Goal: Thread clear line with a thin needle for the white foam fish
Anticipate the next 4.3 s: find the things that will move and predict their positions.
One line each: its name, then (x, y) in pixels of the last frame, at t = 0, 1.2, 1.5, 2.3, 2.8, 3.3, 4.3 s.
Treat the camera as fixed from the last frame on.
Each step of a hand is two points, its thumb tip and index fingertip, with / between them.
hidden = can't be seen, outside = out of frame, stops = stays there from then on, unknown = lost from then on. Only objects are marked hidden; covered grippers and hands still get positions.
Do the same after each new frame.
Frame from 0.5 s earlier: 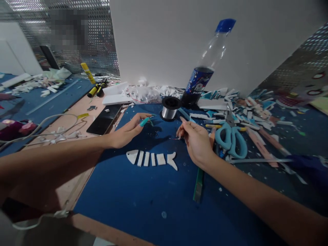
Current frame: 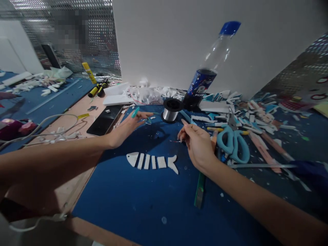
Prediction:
short piece of thin clear line: (176, 141) (177, 141) (176, 126) (169, 126) (168, 126) (168, 127) (166, 130)
left hand: (138, 113)/(146, 119) (147, 131)/(146, 134) (167, 117)/(161, 125) (165, 121)/(161, 129) (166, 121)/(160, 129) (166, 122)/(160, 130) (164, 124)/(156, 130)
right hand: (182, 120)/(185, 135) (181, 121)/(181, 134) (179, 123)/(179, 136) (175, 127)/(172, 138) (175, 127)/(173, 139) (174, 128)/(172, 138) (169, 128)/(170, 139)

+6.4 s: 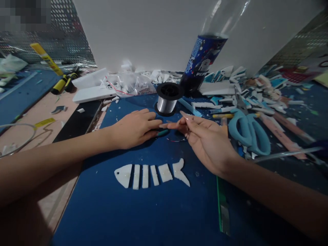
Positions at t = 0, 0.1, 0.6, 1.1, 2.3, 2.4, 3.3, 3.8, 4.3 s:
short piece of thin clear line: (176, 140) (176, 141) (176, 141) (176, 140) (171, 137) (172, 139) (171, 133) (166, 123) (168, 120)
left hand: (158, 132)/(157, 130) (158, 133)/(161, 130) (155, 129)/(154, 126) (154, 128)/(154, 128) (158, 114)/(153, 127) (156, 111)/(150, 124) (161, 124)/(159, 113) (163, 110)/(155, 124) (158, 108)/(153, 122)
right hand: (183, 114)/(182, 124) (184, 114)/(184, 123) (186, 113)/(185, 123) (184, 114)/(180, 122) (179, 119)/(172, 127) (183, 113)/(176, 119) (178, 117)/(171, 124) (182, 112)/(172, 128) (178, 116)/(177, 132)

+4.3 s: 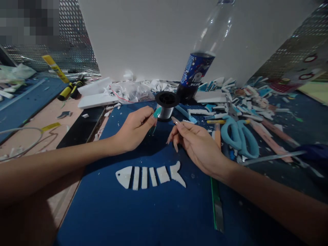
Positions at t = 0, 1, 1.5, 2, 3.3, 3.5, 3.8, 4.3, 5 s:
short piece of thin clear line: (165, 125) (168, 127) (174, 129) (168, 121) (168, 144) (171, 143) (174, 143) (173, 144) (166, 140)
left hand: (157, 114)/(152, 127) (169, 119)/(160, 129) (169, 124)/(166, 133) (162, 115)/(154, 124) (155, 143)/(144, 141) (149, 147)/(139, 144) (148, 143)/(139, 144) (147, 118)/(142, 128) (153, 122)/(151, 133)
right hand: (175, 122)/(173, 136) (170, 125)/(171, 141) (181, 117)/(174, 137) (176, 121)/(179, 136) (175, 122)/(180, 141) (180, 120)/(181, 135) (182, 119)/(180, 127) (181, 119)/(177, 131) (173, 124)/(175, 139)

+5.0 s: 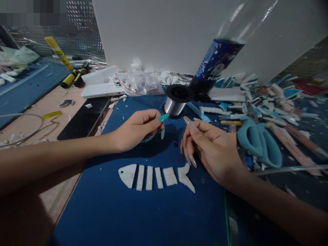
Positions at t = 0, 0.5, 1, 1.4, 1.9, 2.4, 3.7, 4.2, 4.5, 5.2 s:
short piece of thin clear line: (177, 140) (172, 133) (171, 133) (171, 133) (171, 133) (171, 133) (172, 133) (174, 136) (172, 134) (175, 134)
left hand: (164, 118)/(160, 130) (163, 121)/(162, 132) (165, 121)/(161, 133) (165, 122)/(161, 134) (166, 122)/(161, 134) (166, 122)/(161, 134) (166, 122)/(162, 134) (171, 132)/(164, 137) (165, 127)/(155, 136) (165, 127)/(158, 134)
right hand: (187, 122)/(188, 139) (179, 133)/(181, 146) (177, 133)/(180, 148) (178, 133)/(181, 148) (177, 133)/(181, 148) (177, 134)/(181, 149) (177, 131)/(181, 145) (177, 132)/(180, 145) (176, 132)/(177, 145) (180, 130)/(183, 146)

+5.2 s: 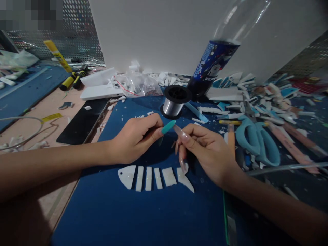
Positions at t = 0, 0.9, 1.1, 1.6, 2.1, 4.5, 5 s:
short piece of thin clear line: (173, 135) (181, 142) (181, 142) (181, 143) (181, 143) (183, 142) (186, 146)
left hand: (163, 128)/(156, 135) (153, 124)/(147, 126) (155, 124)/(149, 130) (156, 130)/(152, 130) (155, 142)/(158, 139) unknown
right hand: (178, 130)/(181, 146) (189, 121)/(187, 135) (188, 122)/(187, 136) (187, 122)/(185, 137) (186, 122)/(184, 137) (192, 118)/(190, 129) (190, 120)/(192, 131)

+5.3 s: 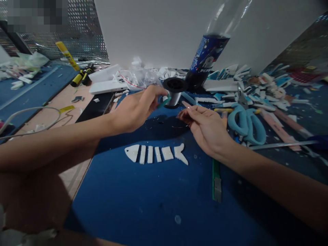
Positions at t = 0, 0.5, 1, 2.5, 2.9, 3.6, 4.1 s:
short piece of thin clear line: (179, 126) (180, 127) (180, 126) (177, 123) (166, 115) stops
left hand: (157, 103)/(166, 95) (149, 90)/(149, 90) (159, 117)/(153, 117) (158, 106)/(155, 115) (159, 108)/(158, 118) (160, 109)/(158, 120) (163, 108)/(157, 119)
right hand: (186, 105)/(187, 115) (185, 104)/(186, 114) (186, 105)/(185, 114) (184, 105)/(181, 114) (173, 117)/(169, 123) stops

